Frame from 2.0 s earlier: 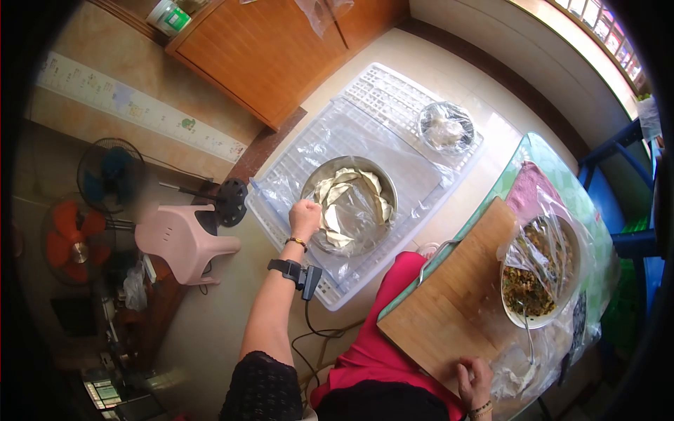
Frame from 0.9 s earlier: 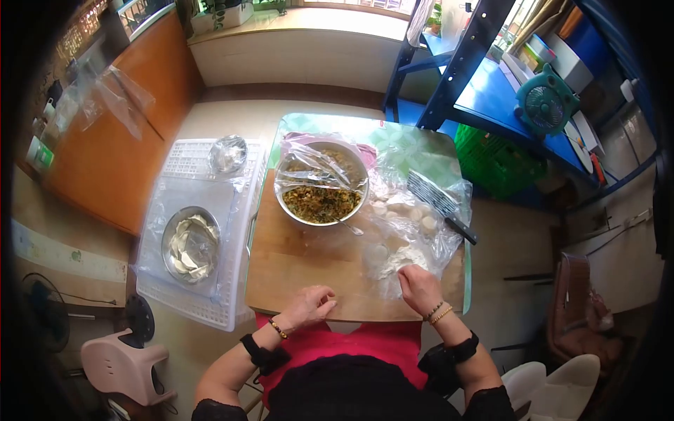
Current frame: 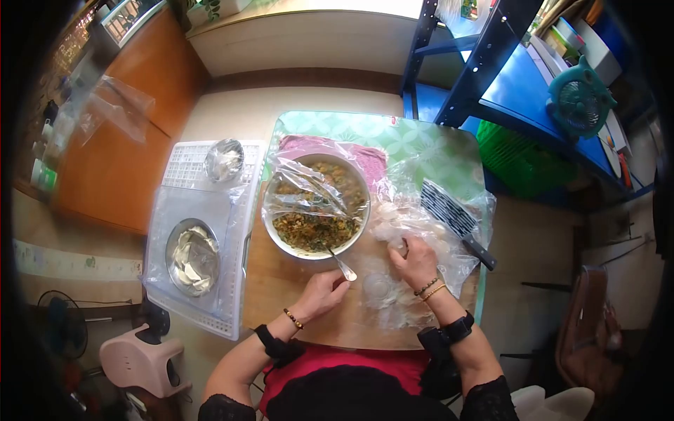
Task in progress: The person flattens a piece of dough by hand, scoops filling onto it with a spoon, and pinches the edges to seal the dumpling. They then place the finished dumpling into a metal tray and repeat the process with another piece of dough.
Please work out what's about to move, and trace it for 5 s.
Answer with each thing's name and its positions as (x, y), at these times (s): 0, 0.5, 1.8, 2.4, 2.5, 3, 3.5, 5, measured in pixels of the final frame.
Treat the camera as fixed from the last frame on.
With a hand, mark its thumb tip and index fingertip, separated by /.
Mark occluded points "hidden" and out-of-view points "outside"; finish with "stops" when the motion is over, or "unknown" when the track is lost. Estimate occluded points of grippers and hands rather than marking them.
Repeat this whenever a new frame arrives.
small piece of white dough: (398, 245) (377, 259) (363, 299) (384, 300) (382, 299) (374, 298) (375, 312) (358, 295)
small clear plastic bottle: (379, 289) (379, 289) (408, 295) (427, 338) (420, 341) (412, 344) (397, 337) (401, 334)
left hand: (348, 283)/(347, 280) (379, 271)/(376, 255) (363, 299)/(360, 296) (387, 304)/(383, 295) (385, 309)/(385, 299) (375, 297)/(373, 291) (374, 319)/(375, 304) (356, 303)/(353, 289)
right hand: (391, 250)/(401, 239) (380, 257)/(387, 262) (413, 295)/(416, 287) (460, 345)/(423, 329) (454, 352)/(417, 332) (434, 349)/(407, 333) (406, 341)/(394, 329) (412, 339)/(396, 324)

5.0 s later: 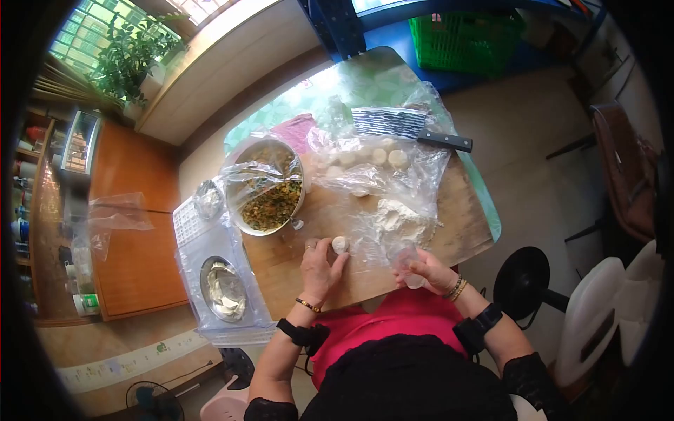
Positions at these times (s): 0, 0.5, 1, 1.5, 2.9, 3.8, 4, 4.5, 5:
small piece of white dough: (340, 244) (335, 250) (328, 252) (316, 253) (338, 267) hidden hidden hidden (329, 273)
small clear plastic bottle: (409, 264) (409, 265) (410, 266) (411, 266) (412, 267) (409, 269) (408, 266) (387, 278) (396, 275)
left hand: (343, 252)/(332, 241) (341, 265)/(334, 245) (323, 249)/(321, 244) (318, 254)/(314, 248) (346, 275)/(337, 261) (363, 257)/(335, 228) (346, 242)/(323, 221) (345, 233)/(319, 215) (344, 275)/(333, 265)
right hand: (408, 264)/(395, 256) (411, 263)/(395, 256) (412, 263)/(395, 257) (413, 263)/(397, 256) (416, 263)/(398, 256) (412, 264)/(396, 256) (413, 265)/(396, 257) (387, 274)/(378, 259) (393, 267)/(386, 254)

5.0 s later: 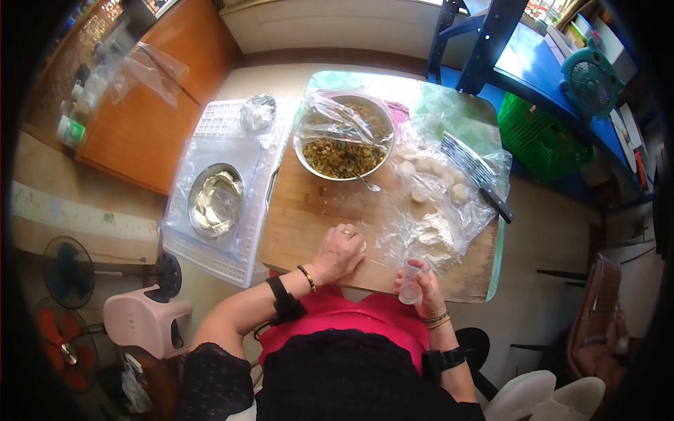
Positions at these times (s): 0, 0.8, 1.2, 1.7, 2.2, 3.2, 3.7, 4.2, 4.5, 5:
small piece of white dough: (361, 246) hidden hidden hidden (346, 250) (338, 251) (346, 239) (347, 237) (343, 240) (333, 240)
small clear plastic bottle: (412, 281) (410, 281) (410, 278) (409, 279) (363, 263) (359, 244) (361, 232) (381, 218) (351, 238) (356, 220)
left hand: (364, 256)/(361, 242) (392, 240)/(380, 204) (390, 226)/(378, 192) (387, 232)/(375, 200) (332, 225)/(336, 217) (341, 264)/(337, 247) (340, 252)/(334, 246) (360, 284)/(364, 260) (356, 292)/(356, 262) (351, 290)/(346, 258)
right hand: (418, 273)/(409, 260) (419, 273)/(410, 262) (419, 272)/(412, 255) (417, 273)/(411, 254) (359, 273)/(365, 235) (350, 249)/(361, 215) (359, 241)/(365, 208) (366, 218)/(385, 189) (349, 243)/(349, 208) (348, 228)/(357, 195)

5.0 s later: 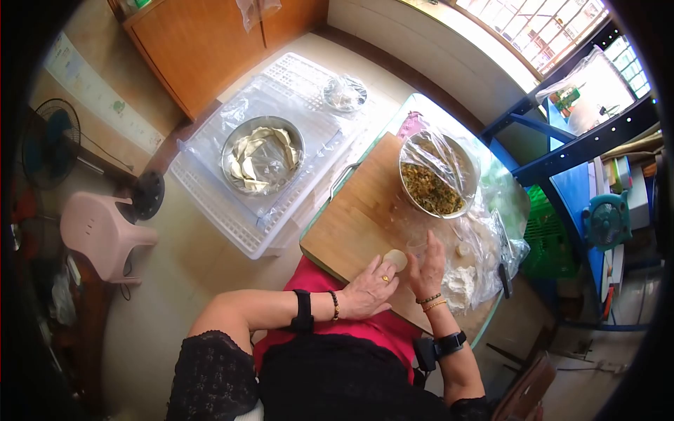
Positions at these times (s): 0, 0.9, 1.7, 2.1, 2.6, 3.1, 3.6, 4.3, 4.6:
small piece of white dough: (394, 260) (382, 261) (408, 272) (400, 266) (394, 262) (394, 260) (411, 266) stops
small clear plastic bottle: (420, 250) (396, 249) (432, 255) (414, 262) (404, 257) (401, 255) (422, 270) (427, 253) (428, 247)
left hand: (388, 308)/(395, 279) (379, 309)/(384, 276) (390, 318)/(402, 292) (386, 317)/(397, 290) (380, 315)/(391, 288) (378, 313)/(388, 288) (385, 312)/(404, 290) (379, 312)/(395, 291) (381, 306)/(396, 281)
right hand: (408, 254)/(432, 231) (385, 249)/(406, 223) (417, 257)/(443, 235) (404, 263)/(428, 238) (395, 263)/(415, 237) (391, 258)/(415, 232) (413, 275)/(437, 252) (389, 270)/(413, 244) (412, 244)/(436, 230)

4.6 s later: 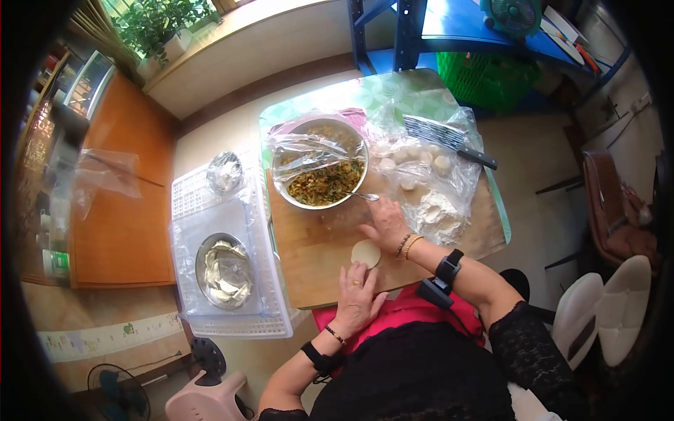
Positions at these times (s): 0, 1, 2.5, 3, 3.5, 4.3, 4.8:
small clear plastic bottle: (374, 218) (377, 232) (354, 242) hidden hidden (376, 227) (360, 226)
right hand: (360, 228)/(364, 200) (369, 243)/(370, 207) (354, 250)/(347, 224) (371, 257)/(367, 224) (363, 257)/(355, 227) (372, 238)/(371, 205) (361, 237)/(361, 204)

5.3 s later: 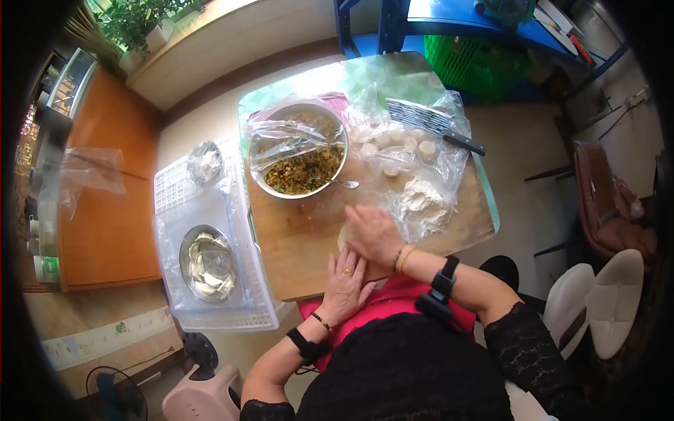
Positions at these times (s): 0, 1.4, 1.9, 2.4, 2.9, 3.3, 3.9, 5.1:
small piece of white dough: (348, 238) (353, 234) (345, 237) (351, 236) (349, 243) (347, 245) (338, 248) (347, 243)
small clear plastic bottle: hidden (368, 203) (345, 219) (357, 228) (368, 203) (361, 217) (359, 210) (371, 201)
left hand: (373, 284)/(364, 255) (377, 284)/(365, 259) (375, 281)/(359, 255) (378, 282)/(363, 257) (377, 281)/(360, 257) (377, 288)/(361, 263) (368, 283)/(351, 258) (378, 285)/(363, 259)
right hand: (351, 236)/(350, 205) (353, 214)/(357, 177) (338, 228)/(333, 190) (358, 238)/(346, 205) (357, 211)/(358, 177) (352, 226)/(351, 194) (347, 219)/(351, 183) (365, 209)/(369, 175)

